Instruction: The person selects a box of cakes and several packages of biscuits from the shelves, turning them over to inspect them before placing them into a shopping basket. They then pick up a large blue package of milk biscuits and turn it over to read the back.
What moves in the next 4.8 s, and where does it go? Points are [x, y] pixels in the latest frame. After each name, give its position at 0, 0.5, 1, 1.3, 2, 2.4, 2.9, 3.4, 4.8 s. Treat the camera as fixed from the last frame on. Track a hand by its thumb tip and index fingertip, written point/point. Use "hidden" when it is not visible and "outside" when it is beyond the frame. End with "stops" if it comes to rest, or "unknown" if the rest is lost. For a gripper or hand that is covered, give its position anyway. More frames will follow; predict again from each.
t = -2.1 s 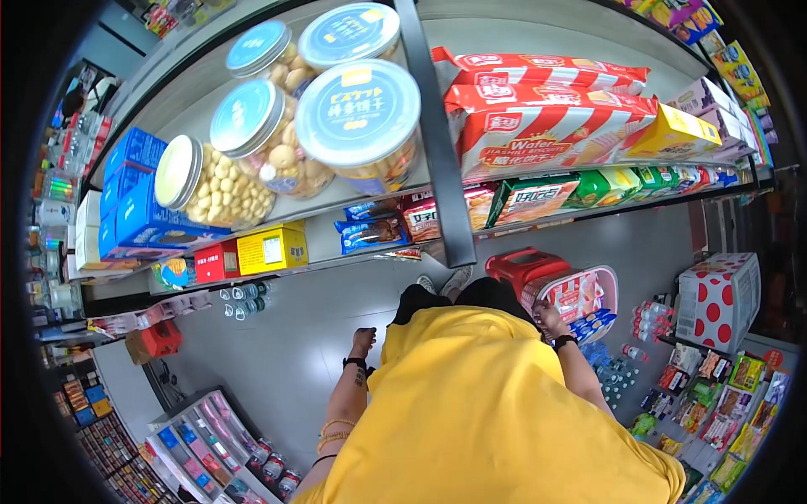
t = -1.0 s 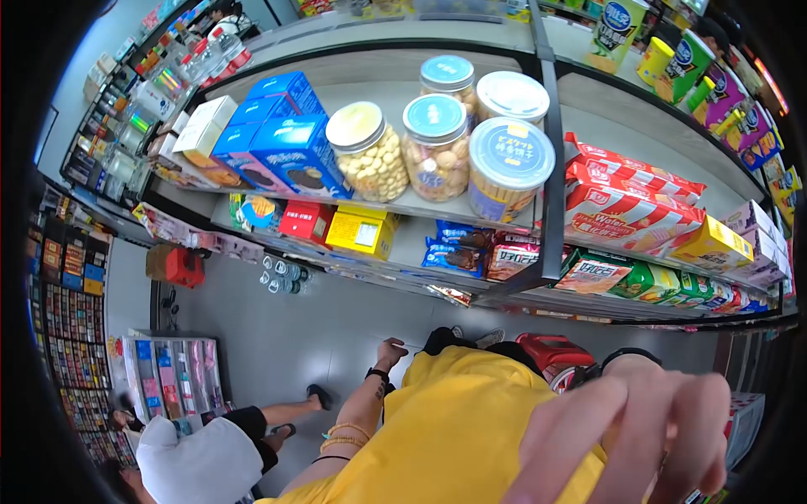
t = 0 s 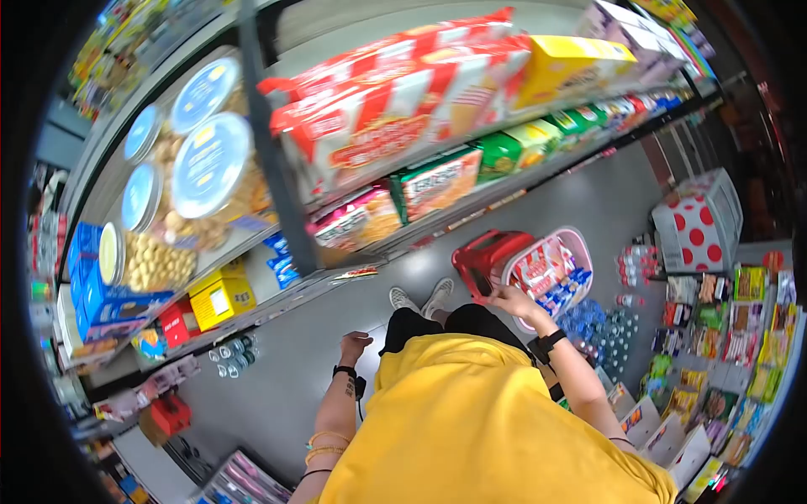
large light blue wafer biscuit package: hidden [571, 164] [571, 164] [571, 164] [569, 156] [577, 161] [583, 184] [584, 240] [446, 324]
left hand: [371, 340]/[367, 334] [402, 290]/[402, 293] [501, 243]/[495, 231] [540, 202]/[531, 188] [555, 161]/[538, 161] [555, 178]/[552, 165] [561, 204]/[567, 185] [566, 219]/[554, 216] [358, 358]/[369, 347]
right hand: [490, 302]/[494, 302] [543, 334]/[541, 336] [539, 338]/[536, 337] [533, 360]/[529, 360] [505, 371]/[502, 369] [514, 371]/[511, 369] [537, 359]/[534, 358] [598, 279]/[595, 269] [521, 297]/[520, 271]

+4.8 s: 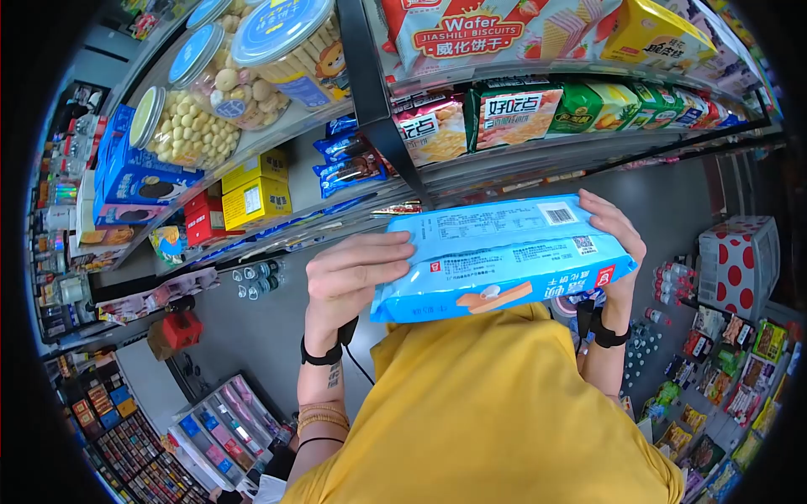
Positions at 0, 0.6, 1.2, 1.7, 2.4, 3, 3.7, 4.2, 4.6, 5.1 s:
large light blue wafer biscuit package: [499, 256] [516, 253] [530, 246] [532, 254] [527, 279] [533, 285] [488, 267] [495, 261] [535, 261] [595, 279]
left hand: [391, 275]/[408, 261] [423, 272]/[429, 250] [454, 279]/[450, 249] [460, 290]/[459, 268] [451, 319]/[450, 317] [456, 324]/[455, 326] [404, 306]/[392, 302] [407, 293]/[398, 286] [448, 281]/[443, 274] [517, 263]/[531, 236]
right hand: [583, 248]/[587, 219] [599, 258]/[606, 227] [616, 264]/[625, 235] [618, 275]/[628, 248] [624, 276]/[636, 247] [632, 287]/[642, 257] [607, 268]/[614, 239] [603, 272]/[615, 240] [605, 294]/[631, 260] [631, 327]/[663, 305]

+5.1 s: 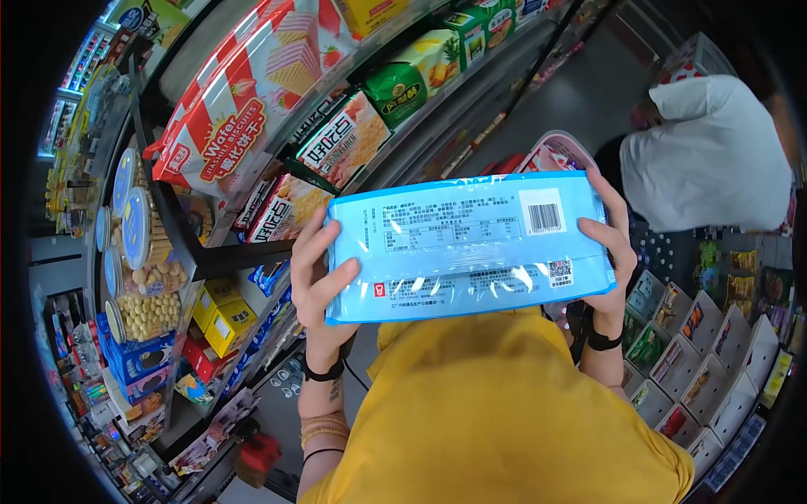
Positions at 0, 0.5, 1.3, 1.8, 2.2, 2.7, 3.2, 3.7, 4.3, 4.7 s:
large light blue wafer biscuit package: [469, 247] [473, 243] [428, 242] [420, 249] [425, 260] [421, 276] [431, 277] [433, 272] [429, 269] [424, 269]
left hand: [387, 278]/[358, 261] [394, 274]/[371, 265] [373, 284]/[345, 279] [359, 286]/[337, 285] [366, 298]/[342, 299] [353, 311]/[313, 295] [393, 325]/[340, 305] [382, 327]/[344, 298] [391, 325]/[342, 297] [391, 323]/[339, 295]
right hand: [555, 264]/[574, 222] [555, 290]/[580, 211] [521, 247]/[527, 193] [516, 254]/[524, 197] [517, 262]/[524, 211] [518, 277]/[526, 227] [522, 277]/[532, 232] [517, 276]/[526, 223] [515, 267]/[521, 216] [514, 267]/[516, 215]

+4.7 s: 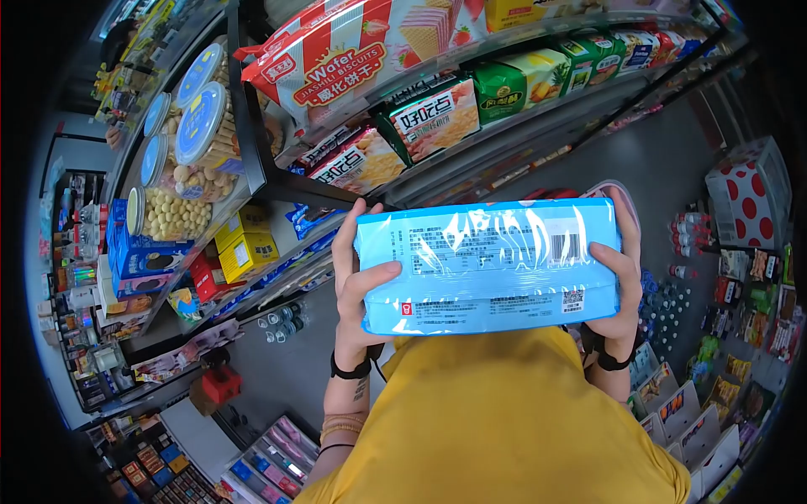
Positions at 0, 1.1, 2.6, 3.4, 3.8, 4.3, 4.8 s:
large light blue wafer biscuit package: [489, 266] [485, 266] [485, 278] [492, 275] [521, 268] [537, 275] [544, 288]
left hand: [435, 306]/[401, 263] [435, 308]/[398, 269] [434, 318]/[398, 280] [426, 307]/[399, 279] [439, 344]/[419, 262] [418, 292]/[444, 248] [445, 276]/[460, 250]
right hand: [564, 293]/[587, 247] [558, 291]/[584, 248] [557, 302]/[579, 259] [566, 300]/[578, 259] [571, 313]/[599, 258] [569, 343]/[606, 296] [558, 378]/[597, 316]

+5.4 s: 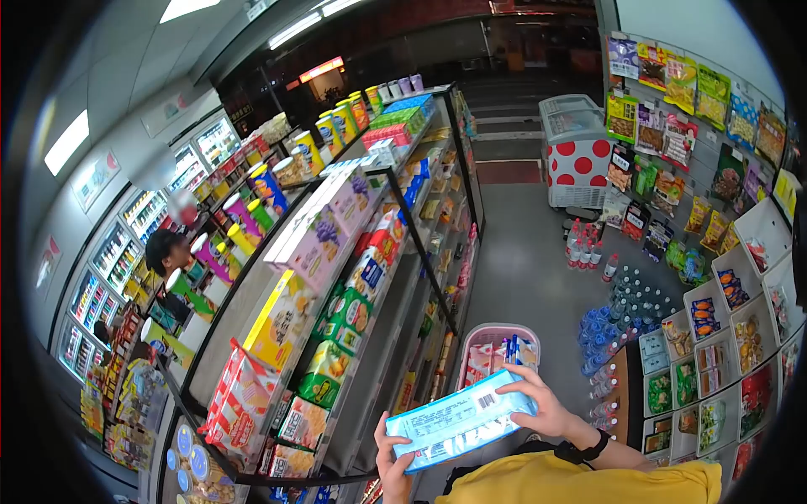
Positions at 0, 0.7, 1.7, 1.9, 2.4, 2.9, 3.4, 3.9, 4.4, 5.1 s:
large light blue wafer biscuit package: [462, 421] [522, 362] [449, 379] [446, 382] [449, 384] [451, 383] [452, 387] [452, 388] [449, 388] [446, 390]
left hand: [413, 455]/[409, 445] [490, 397]/[482, 385] [415, 405]/[398, 392] [410, 408]/[395, 397] [413, 409]/[399, 402] [416, 408]/[401, 403] [417, 412]/[401, 407] [419, 413]/[402, 407] [416, 413]/[400, 408] [411, 415]/[396, 411]
right hand: [513, 418]/[500, 394] [568, 356]/[557, 334] [500, 356]/[494, 338] [497, 360]/[490, 342] [499, 361]/[491, 344] [504, 362]/[494, 342] [505, 368]/[495, 346] [506, 368]/[497, 347] [504, 367]/[497, 350] [502, 372]/[492, 353]

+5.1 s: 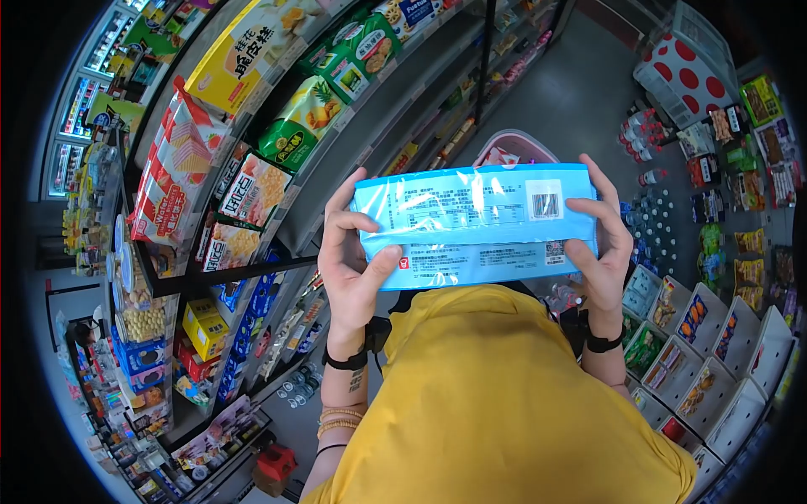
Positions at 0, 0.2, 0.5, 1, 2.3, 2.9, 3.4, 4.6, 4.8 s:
large light blue wafer biscuit package: [475, 226] [477, 226] [480, 227] [483, 227] [475, 246] [477, 255] [486, 256] [505, 222] [527, 217]
left hand: [400, 247]/[377, 228] [402, 248]/[378, 227] [403, 248]/[379, 228] [398, 248]/[379, 227] [400, 276]/[370, 257] [402, 278]/[377, 259] [413, 282]/[386, 264] unknown
right hand: [568, 243]/[569, 204] [565, 246]/[569, 205] [566, 249]/[570, 206] [565, 249]/[569, 212] [571, 265]/[577, 221] [576, 267]/[581, 226] [581, 265]/[585, 227] [592, 238]/[596, 201] unknown

